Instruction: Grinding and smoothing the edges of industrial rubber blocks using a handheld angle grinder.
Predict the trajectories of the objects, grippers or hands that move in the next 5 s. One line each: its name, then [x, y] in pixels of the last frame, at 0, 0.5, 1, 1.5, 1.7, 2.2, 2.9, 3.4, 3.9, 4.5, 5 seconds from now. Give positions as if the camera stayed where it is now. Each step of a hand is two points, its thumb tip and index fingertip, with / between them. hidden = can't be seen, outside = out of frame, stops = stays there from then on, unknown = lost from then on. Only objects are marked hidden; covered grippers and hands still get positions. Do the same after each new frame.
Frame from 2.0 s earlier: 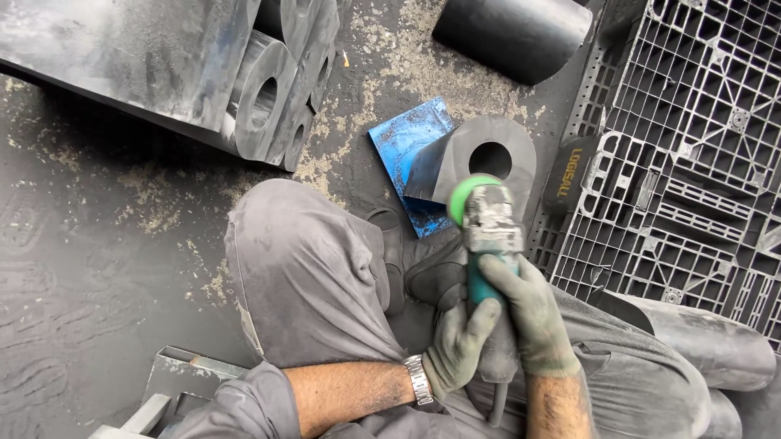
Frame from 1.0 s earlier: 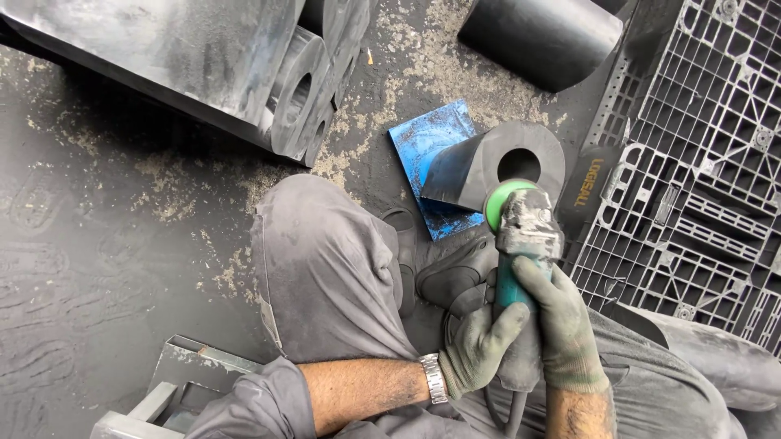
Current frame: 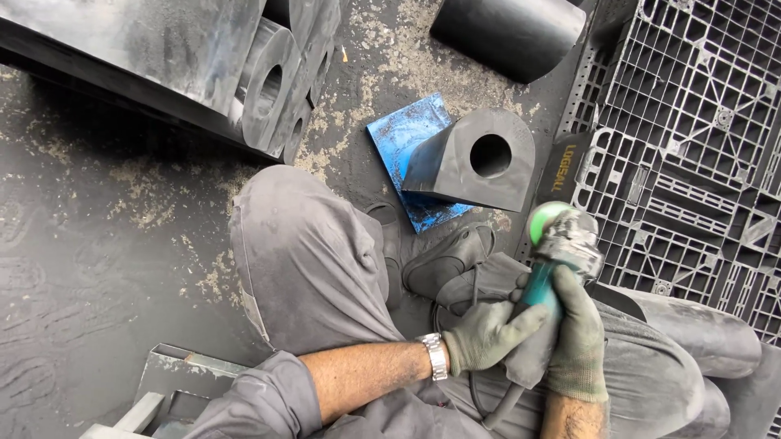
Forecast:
teal angle grinder with green disc: [548, 283] [504, 268] [499, 267] [546, 288] [527, 289] [525, 289] [524, 291] [523, 288] [528, 291] [475, 265] [477, 256]
black D-shaped rubber block with hole: [473, 160] [473, 160] [476, 157] [472, 168] [467, 174] [467, 177] [468, 178] [465, 180] [469, 178] [463, 178] [458, 173]
left hand: [530, 328]/[534, 313] [454, 96]/[449, 103] [470, 135]/[447, 119] [471, 149]/[477, 111] [478, 164]/[496, 129] [503, 145]/[498, 130] [490, 133]/[496, 124] [498, 153]/[500, 135] [499, 132]/[487, 129] [500, 122]/[491, 133] [501, 111]/[496, 134]
right hand: [560, 273]/[531, 268] [516, 253]/[489, 260] [510, 255]/[487, 258] [565, 280]/[531, 273] [541, 280]/[509, 280] [535, 280]/[507, 279] [535, 284]/[508, 282] [533, 282]/[505, 278] [540, 282]/[513, 277] [477, 256]/[461, 258] [482, 244]/[462, 248]

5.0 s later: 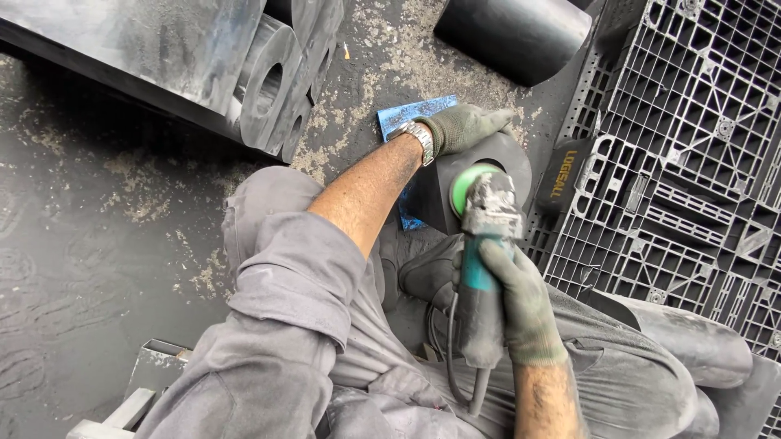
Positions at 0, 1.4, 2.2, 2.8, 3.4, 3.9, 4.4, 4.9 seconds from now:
teal angle grinder with green disc: [486, 259] [601, 251] [597, 235] [591, 245] [594, 250] [590, 256] [588, 254] [552, 252]
black D-shaped rubber block with hole: [467, 174] [483, 197] [481, 196] [490, 184] [485, 187] [481, 185] [482, 166] [493, 141]
left hand: [513, 112]/[506, 135] [474, 234]/[489, 189] [473, 243]/[492, 202] [484, 217]/[497, 191] [485, 228]/[511, 196] [459, 191]/[463, 159] [489, 142]/[498, 112] [502, 120]/[516, 88]
right hand: [492, 248]/[471, 250] [626, 246]/[588, 239] [619, 226]/[582, 225] [612, 235]/[577, 234] [614, 240]/[574, 240] [612, 246]/[576, 240] [607, 242]/[575, 232] [561, 241]/[536, 237]

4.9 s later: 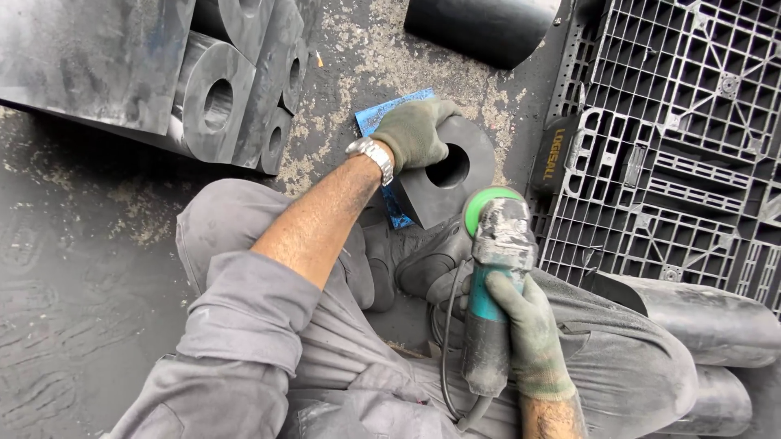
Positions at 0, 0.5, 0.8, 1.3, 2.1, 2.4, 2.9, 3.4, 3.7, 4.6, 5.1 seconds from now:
teal angle grinder with green disc: [494, 285] [500, 273] [487, 263] [508, 272] [507, 275] [473, 282] [479, 288] [493, 288] [472, 293] [467, 272] [521, 266]
left hand: [444, 148]/[455, 113] [463, 125]/[454, 117] [462, 119]/[457, 116] [460, 154]/[463, 115] [456, 160]/[470, 117] [454, 156]/[466, 114] [462, 152]/[466, 114] [463, 148]/[457, 114] [462, 147]/[456, 114] [464, 135]/[465, 116] [455, 134]/[441, 115]
right hand: [498, 276]/[481, 268] [497, 264]/[479, 260] [486, 254]/[471, 251] [514, 259]/[493, 253] [496, 262]/[485, 258] [464, 277]/[462, 273] [466, 282]/[462, 275] [478, 280]/[472, 280] [465, 286]/[463, 278] [460, 263]/[459, 261] [528, 246]/[508, 248]

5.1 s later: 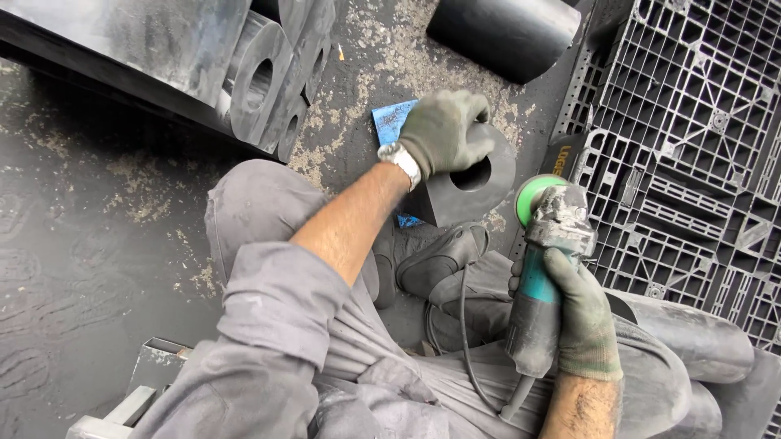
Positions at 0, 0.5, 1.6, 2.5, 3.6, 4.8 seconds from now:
teal angle grinder with green disc: [544, 271] [522, 278] [488, 270] [502, 260] [517, 274] [500, 280]
left hand: [487, 139]/[475, 119] [454, 148]/[477, 115] [476, 147]/[491, 123] [482, 131]/[490, 123] [479, 121]/[489, 121] [479, 122]/[486, 120]
right hand: [554, 251]/[531, 253] [524, 262]/[506, 266] [483, 260]/[475, 260] [500, 247]/[487, 248] [506, 263]/[493, 262] [494, 270]/[485, 267]

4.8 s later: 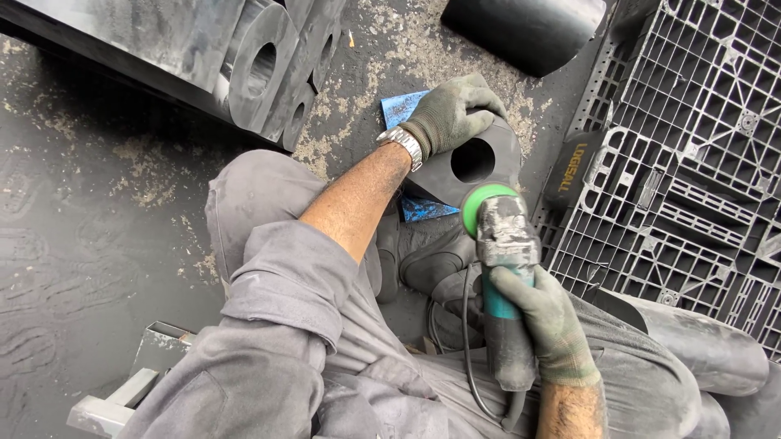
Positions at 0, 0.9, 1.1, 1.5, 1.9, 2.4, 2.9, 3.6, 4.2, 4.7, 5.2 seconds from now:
teal angle grinder with green disc: [506, 283] [526, 288] [513, 290] [522, 286] [528, 293] [515, 299] [496, 296] [507, 283] [554, 285] [553, 287] [520, 291]
left hand: [490, 120]/[498, 118] [469, 164]/[507, 118] [471, 164]/[507, 118] [472, 162]/[509, 116] [471, 162]/[511, 114] [472, 161]/[510, 115] [471, 161]/[508, 116] [473, 159]/[512, 115] [470, 158]/[497, 122] [473, 150]/[483, 104] [448, 155]/[461, 105]
right hand: [501, 273]/[491, 269] [521, 274]/[505, 276] [510, 276]/[496, 275] [519, 275]/[506, 276] [519, 283]/[507, 280] [509, 289]/[497, 285] [489, 284]/[482, 281] [499, 274]/[490, 271] [557, 270]/[534, 263] [565, 268]/[536, 270] [523, 278]/[505, 278]

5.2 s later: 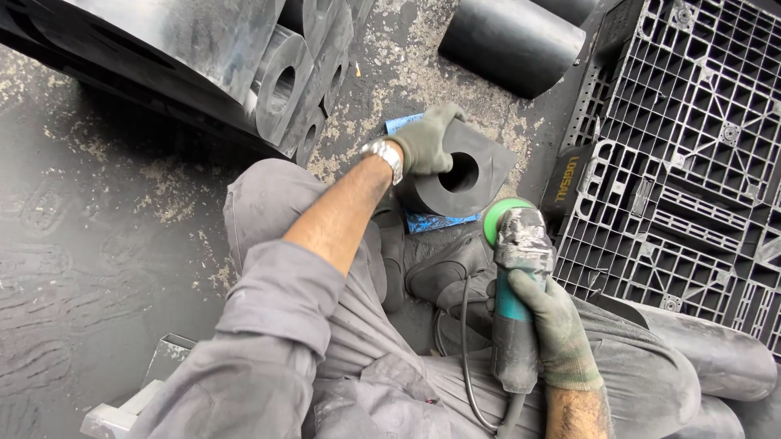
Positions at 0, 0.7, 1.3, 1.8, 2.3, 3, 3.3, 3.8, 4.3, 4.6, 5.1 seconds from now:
teal angle grinder with green disc: [517, 288] [498, 290] [517, 286] [505, 269] [525, 276] [525, 276] [501, 275] [484, 280] [473, 275] [513, 281] [508, 287]
left hand: [445, 162]/[456, 116] [460, 164]/[489, 96] [469, 159]/[489, 105] [472, 107]/[490, 103] [476, 121]/[458, 114] [452, 166]/[492, 119] stops
right hand: [519, 273]/[503, 276] [488, 281]/[478, 275] [507, 272]/[495, 273] [495, 252]/[484, 256] [522, 255]/[508, 251] [526, 259]/[510, 257] [496, 262]/[486, 264] [475, 271]/[472, 272] [463, 267]/[460, 265] [512, 264]/[498, 263] [508, 272]/[497, 272]

